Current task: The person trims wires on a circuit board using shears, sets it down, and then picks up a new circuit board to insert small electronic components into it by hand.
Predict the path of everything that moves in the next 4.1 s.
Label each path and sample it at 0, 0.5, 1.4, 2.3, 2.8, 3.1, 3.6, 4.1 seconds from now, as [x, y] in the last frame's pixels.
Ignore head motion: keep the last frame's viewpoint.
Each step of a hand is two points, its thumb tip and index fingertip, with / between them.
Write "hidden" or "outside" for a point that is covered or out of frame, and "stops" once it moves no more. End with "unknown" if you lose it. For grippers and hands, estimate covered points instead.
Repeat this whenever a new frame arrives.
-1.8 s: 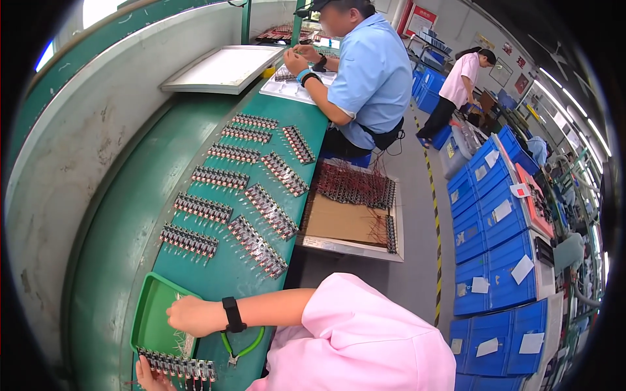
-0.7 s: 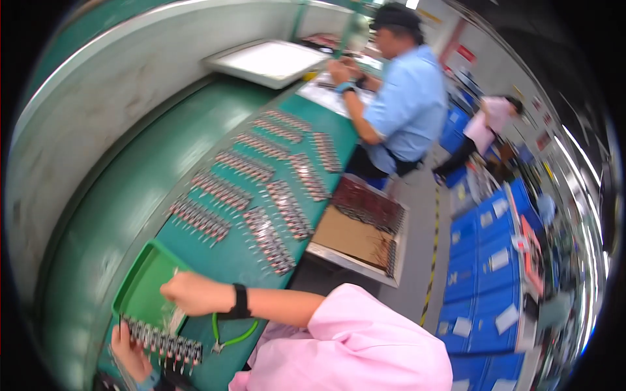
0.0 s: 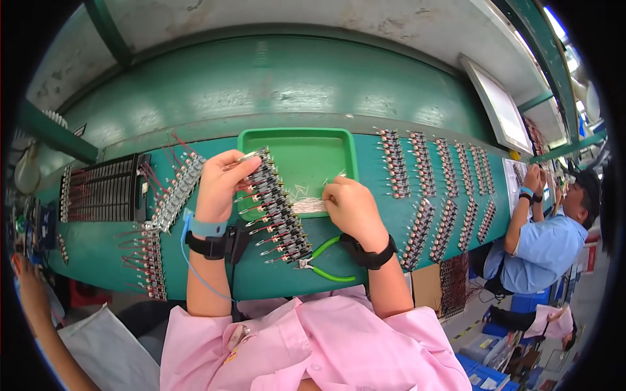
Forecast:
black circuit board strip with red wires: [276, 207] [241, 218] [240, 219] [239, 219] [241, 217] stops
small thin metal pin: hidden [279, 214] [267, 242] [265, 242] [265, 241] [265, 241] [269, 239] hidden
left hand: [255, 159]/[251, 165] [222, 178]/[220, 184] [220, 181]/[219, 188] [219, 180]/[219, 186] [222, 180]/[221, 186] [222, 180]/[221, 187] [231, 181]/[230, 186] [225, 181]/[225, 186]
right hand: [332, 199]/[329, 197] [287, 212]/[284, 209] [271, 245]/[271, 240] [271, 244]/[268, 241] unknown

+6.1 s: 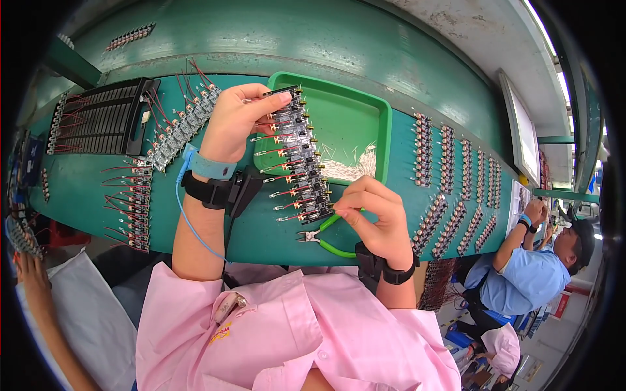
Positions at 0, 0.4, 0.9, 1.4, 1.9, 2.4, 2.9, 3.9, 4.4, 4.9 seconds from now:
black circuit board strip with red wires: [300, 156] [306, 155] [339, 159] [384, 160] [417, 166] [460, 169] [507, 178] [470, 142] [470, 144] [442, 92]
small thin metal pin: [332, 207] [346, 200] [441, 200] hidden hidden hidden hidden hidden hidden hidden
left hand: [285, 94]/[281, 104] [299, 90]/[293, 101] [405, 93]/[398, 101] [475, 116]/[473, 123] [487, 127]/[486, 132] [494, 128]/[489, 139] [473, 116]/[472, 136] [442, 82]/[446, 106] [438, 76]/[444, 100] unknown
right hand: [343, 211]/[342, 208] [357, 203]/[357, 199] [446, 204]/[448, 202] [503, 226]/[500, 224] [505, 232]/[499, 235] [504, 230]/[501, 231] [518, 216]/[521, 225] [497, 167]/[501, 180] [493, 170]/[497, 181] [499, 179]/[492, 172]

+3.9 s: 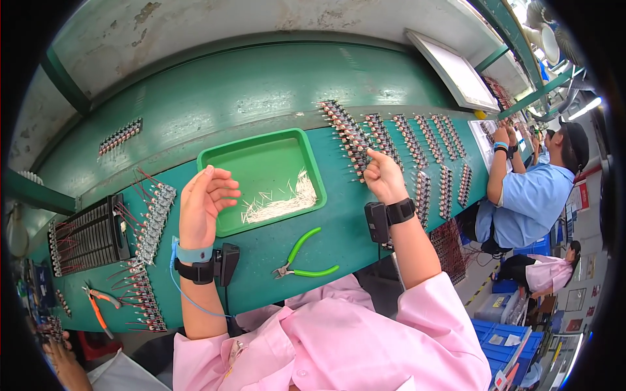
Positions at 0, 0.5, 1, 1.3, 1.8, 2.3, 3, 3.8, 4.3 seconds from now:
black circuit board strip with red wires: [120, 136] [120, 136] [120, 136] [120, 136] [120, 136] [99, 120] [90, 146] [185, 208] [190, 190]
right hand: [370, 149]/[380, 158] [370, 153]/[378, 161] [371, 161]/[363, 159] [334, 166]/[321, 156] [110, 124]/[112, 129] [105, 111]/[108, 95] [90, 159]/[89, 155] [231, 221]/[223, 213] [225, 207]/[223, 204]

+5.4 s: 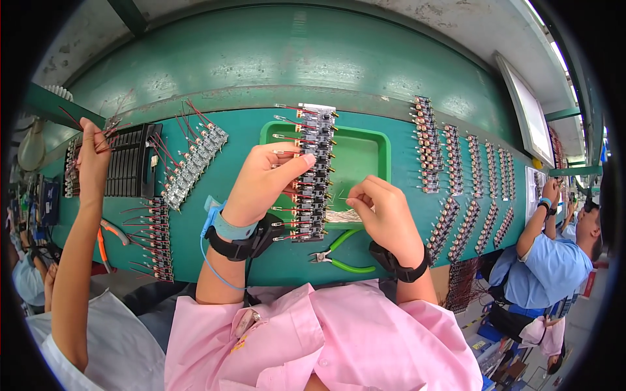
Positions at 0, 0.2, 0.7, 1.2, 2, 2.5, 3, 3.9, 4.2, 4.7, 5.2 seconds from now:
black circuit board strip with red wires: [313, 173] [324, 182] [348, 186] [370, 182] [371, 187] [357, 187] [359, 174] [361, 165] [366, 168] [366, 172] [364, 178]
small thin metal pin: [343, 198] [348, 197] [382, 170] [399, 142] [401, 146] hidden hidden hidden hidden hidden hidden
left hand: [312, 156]/[317, 157] [324, 166]/[328, 168] [346, 184]/[347, 176] [364, 185]/[364, 179] [365, 191]/[366, 182] [352, 187]/[354, 185] [354, 174]/[355, 170] [357, 167]/[356, 164] [361, 171]/[361, 168] [360, 174]/[360, 169] [359, 176]/[359, 174]
right hand: [355, 199]/[358, 197] [358, 200]/[362, 198] [389, 176]/[394, 174] [408, 149]/[414, 150] [409, 153]/[414, 152] [399, 164]/[401, 161] [381, 204]/[380, 201] [384, 197]/[383, 195] [389, 190]/[390, 189] [384, 197]/[383, 193] [386, 195]/[384, 193]

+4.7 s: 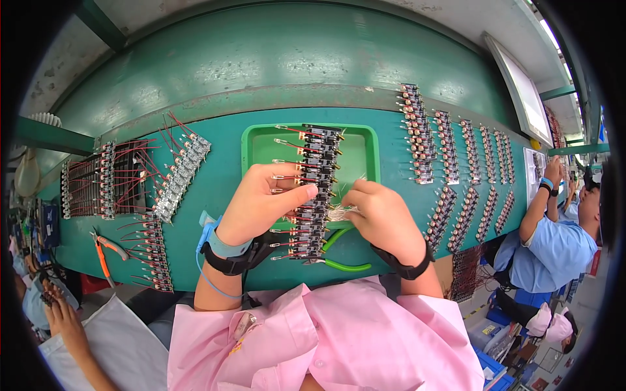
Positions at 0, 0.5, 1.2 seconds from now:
black circuit board strip with red wires: [315, 192] [313, 197] [326, 198]
small thin metal pin: hidden [341, 207] [363, 167]
left hand: [315, 191]/[317, 184] [314, 193]/[316, 190] [329, 199]/[331, 191]
right hand: [355, 207]/[353, 203] [356, 206]/[353, 203] [375, 173]/[381, 171]

